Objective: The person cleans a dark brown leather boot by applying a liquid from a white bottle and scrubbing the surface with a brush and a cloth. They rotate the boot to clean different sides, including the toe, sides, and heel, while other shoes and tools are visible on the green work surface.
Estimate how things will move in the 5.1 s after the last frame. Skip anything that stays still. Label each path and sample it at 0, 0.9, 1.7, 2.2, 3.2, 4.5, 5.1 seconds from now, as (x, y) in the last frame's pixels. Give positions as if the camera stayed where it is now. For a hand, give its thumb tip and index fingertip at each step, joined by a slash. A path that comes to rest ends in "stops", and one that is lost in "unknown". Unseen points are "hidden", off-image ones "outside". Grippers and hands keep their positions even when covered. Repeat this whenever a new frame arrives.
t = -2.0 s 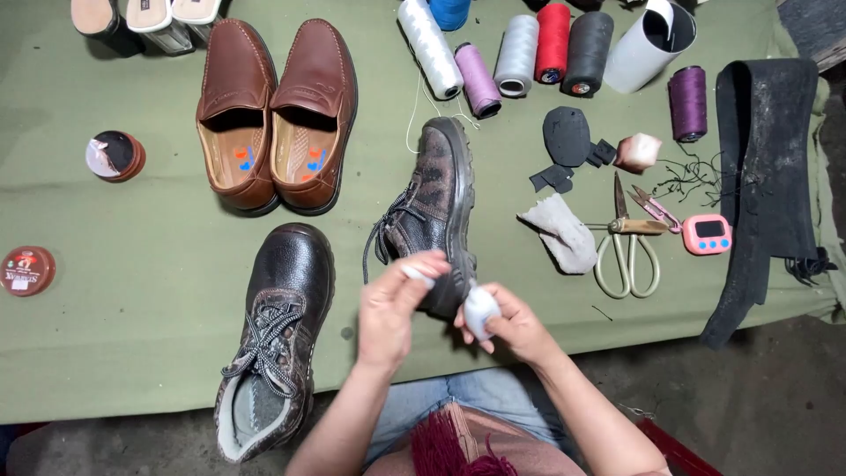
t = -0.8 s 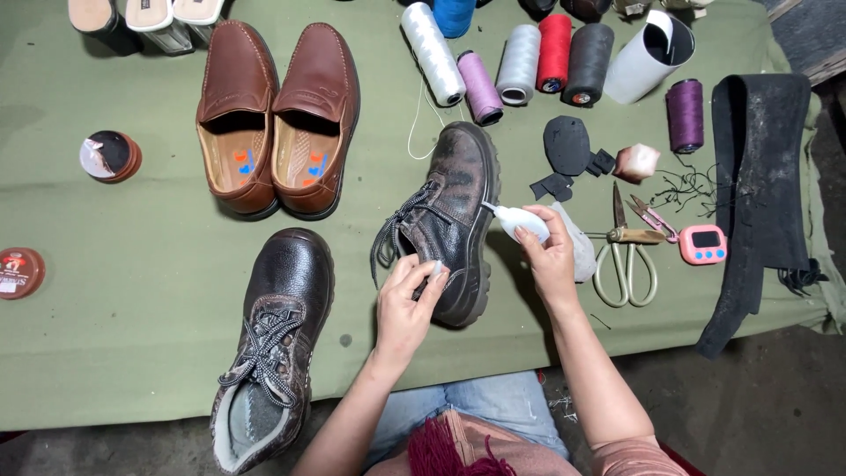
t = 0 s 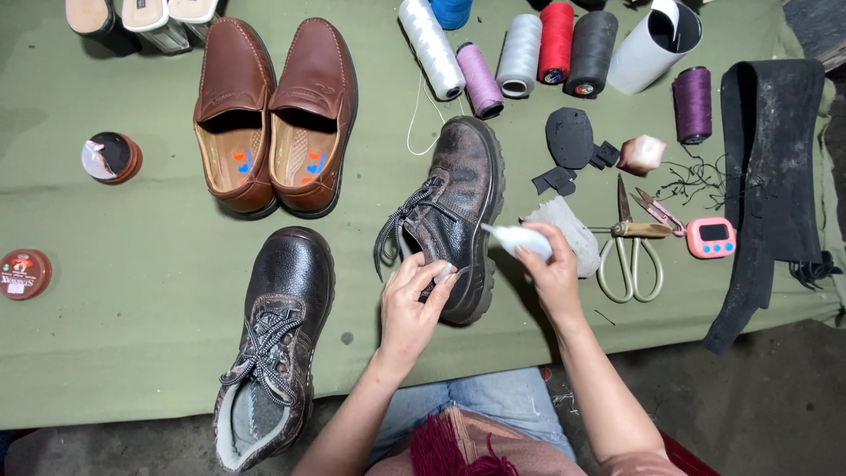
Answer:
worn dark brown leather boot: (452, 216) (454, 217) (451, 218) (433, 216) stops
small white squeeze bottle: (524, 242) (519, 268) (523, 231) (501, 273) (490, 300) (480, 282) (497, 11)
small translucent bottle cap: (444, 274) (449, 276) (448, 279) (407, 280) (446, 278) (444, 244) outside
left hand: (451, 278)/(453, 271) (457, 282)/(456, 274) (454, 286)/(455, 276) (424, 279)/(421, 265) (457, 271)/(464, 268) (460, 251)/(464, 253) (435, 259)/(408, 226)
right hand: (515, 246)/(527, 223) (513, 276)/(520, 251) (521, 234)/(530, 212) (502, 276)/(506, 254) (475, 308)/(482, 274) (485, 276)/(463, 270) (490, 27)/(508, 6)

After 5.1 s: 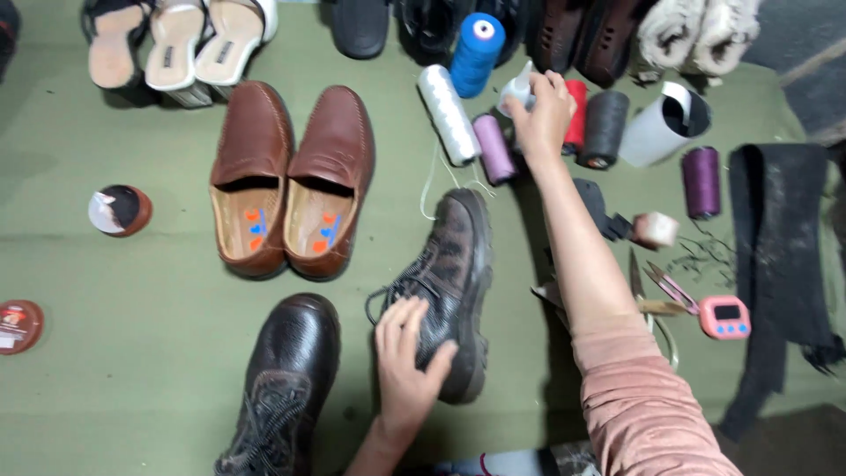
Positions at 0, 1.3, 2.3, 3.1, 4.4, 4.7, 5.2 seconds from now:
small white squeeze bottle: (517, 93) (506, 117) stops
small translucent bottle cap: (527, 69) (520, 95) stops
wooden-handled awl: (656, 307) (632, 310) (508, 279) (495, 303) (509, 389) (493, 345) (483, 315)
left hand: (450, 340)/(423, 304) (460, 362)/(418, 301) (458, 360)/(437, 311) (434, 349)/(439, 315) (439, 370)/(394, 308) (437, 369)/(395, 335) (440, 372)/(418, 334)
right hand: (507, 100)/(524, 81) (618, 308)/(626, 296) (495, 273)/(480, 275) (498, 296)/(470, 295) (525, 388)/(512, 376) (490, 348)/(487, 330) (475, 313)/(477, 297)

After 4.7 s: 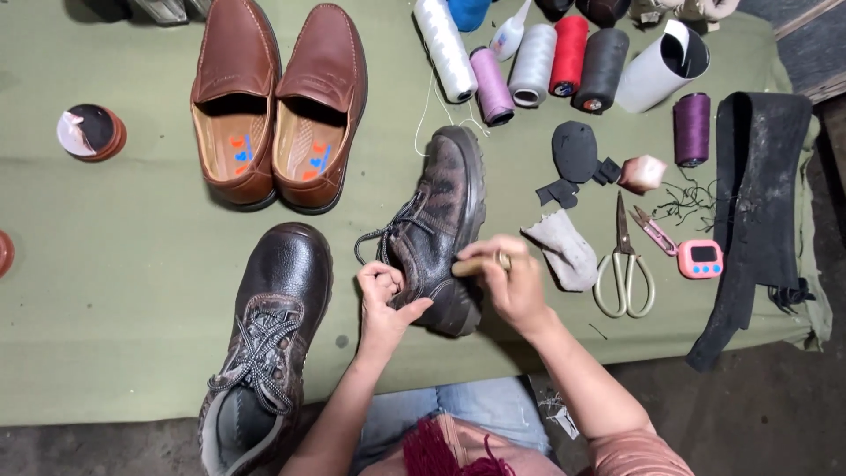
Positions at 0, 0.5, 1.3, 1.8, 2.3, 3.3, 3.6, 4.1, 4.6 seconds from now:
wooden-handled awl: (485, 264) (475, 237) (499, 251) (505, 216) (488, 228) (487, 225) (483, 217) (482, 250) (483, 292)
left hand: (427, 300)/(385, 269) (430, 300)/(408, 266) (466, 290)/(459, 273) (455, 289)/(451, 276) (452, 294)/(450, 281) (447, 296)/(448, 285) (448, 295)/(448, 285) (441, 293)/(445, 287) (413, 269)/(421, 305)
right hand: (483, 262)/(480, 249) (469, 230)/(471, 217) (465, 264)/(490, 241) (473, 215)/(495, 200) (538, 185)/(513, 229) (500, 197)/(492, 243) (491, 189)/(489, 227) (499, 230)/(493, 261) (512, 277)/(502, 308)

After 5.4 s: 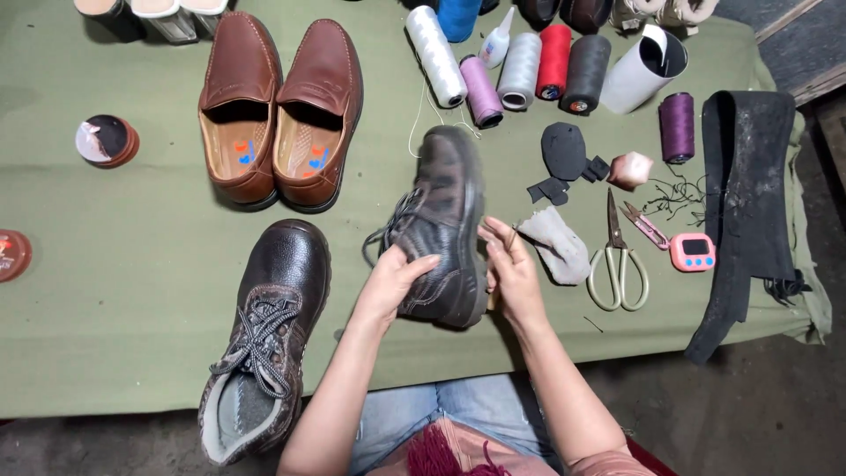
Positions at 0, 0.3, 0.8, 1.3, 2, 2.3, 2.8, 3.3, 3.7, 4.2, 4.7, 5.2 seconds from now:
worn dark brown leather boot: (442, 225) (456, 217) (467, 265) (511, 289) (466, 223) stops
wooden-handled awl: (500, 282) (535, 284) (524, 271) (540, 244) (566, 202) (547, 223) (495, 232) (501, 259) (485, 274) (494, 284) (630, 276) (623, 278)
left hand: (443, 256)/(438, 232) (458, 287)/(443, 258) (486, 325)/(480, 293) (498, 373)/(469, 292) (480, 309)/(447, 256) (472, 305)/(426, 253) (472, 308)/(427, 250) (468, 305)/(426, 248) (466, 304)/(423, 249) (466, 305)/(424, 249) (457, 299)/(423, 251) (444, 294)/(422, 251)
right hand: (491, 242)/(489, 221) (549, 244)/(544, 227) (539, 231)/(538, 213) (561, 224)/(549, 211) (606, 168)/(582, 159) (605, 205)/(555, 212) (528, 209)/(498, 228) (544, 238)/(507, 253) (523, 247)/(491, 268) (529, 252)/(500, 276) (623, 232)/(635, 244) (619, 239)/(631, 249)

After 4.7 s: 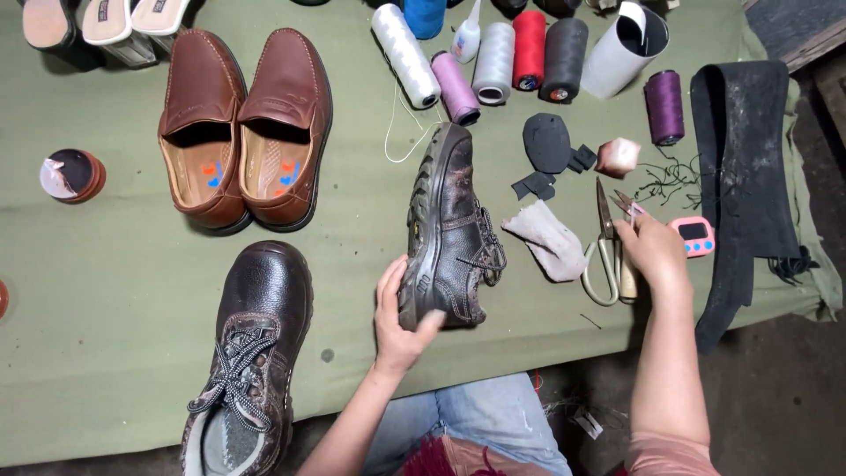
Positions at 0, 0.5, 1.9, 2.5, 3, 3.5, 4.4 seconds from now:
worn dark brown leather boot: (447, 227) (446, 227) (437, 224) (437, 229) (435, 230) (469, 146) (453, 193)
wooden-handled awl: (627, 268) (619, 271) (512, 178) (461, 141) (521, 105) (506, 46) (533, 197)
left hand: (442, 311)/(403, 264) (428, 308)/(402, 264) (440, 217)/(408, 179) (437, 224)/(408, 181) (433, 230)/(405, 184) (511, 198)/(477, 111) (497, 235)/(434, 150)
right hand: (616, 223)/(630, 234) (611, 231)/(625, 240) (570, 148)/(522, 174) (478, 95)/(455, 133) (559, 101)/(531, 100) (582, 64)/(540, 54) (671, 177)/(616, 189)

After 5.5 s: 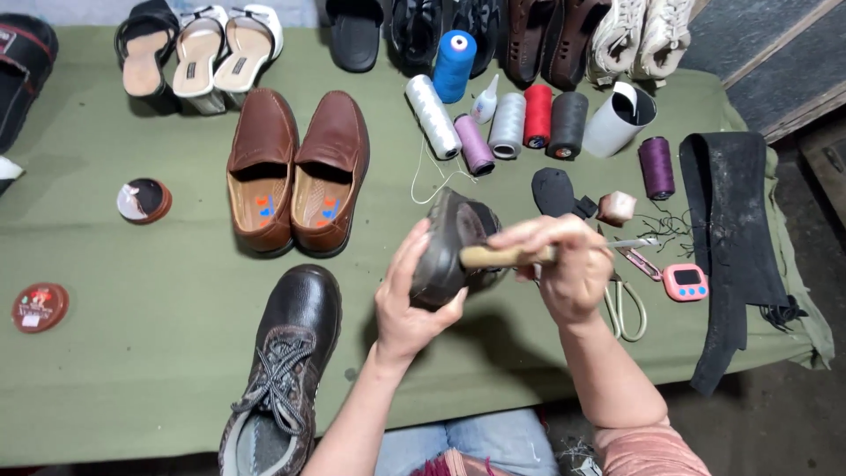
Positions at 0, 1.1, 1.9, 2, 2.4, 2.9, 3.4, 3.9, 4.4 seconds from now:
worn dark brown leather boot: (452, 247) (440, 262) (420, 254) (419, 254) (449, 303) (444, 260) (440, 263) (441, 256) (433, 254)
wooden-handled awl: (518, 255) (616, 222) (599, 256) (599, 256) (599, 256) (599, 256) (599, 256) (599, 256) hidden
stained white and brown sponge: (616, 208) (616, 208) (616, 208) (616, 208) (616, 208) (616, 208) (616, 208) (616, 207) (575, 238)
left hand: (466, 287)/(426, 237) (424, 315)/(402, 286) (394, 316)/(359, 286) (392, 311)/(355, 282) (340, 308)/(344, 276) (430, 230)/(407, 215) (411, 296)/(407, 271) (467, 338)/(459, 302) (441, 324)/(427, 306)
right hand: (578, 232)/(527, 255) (686, 212)/(636, 214) (520, 215)/(530, 192) (480, 205)/(495, 165) (530, 260)/(509, 226) (482, 322)/(477, 276) (471, 319)/(471, 279) (615, 210)/(651, 185) (551, 235)/(578, 213)

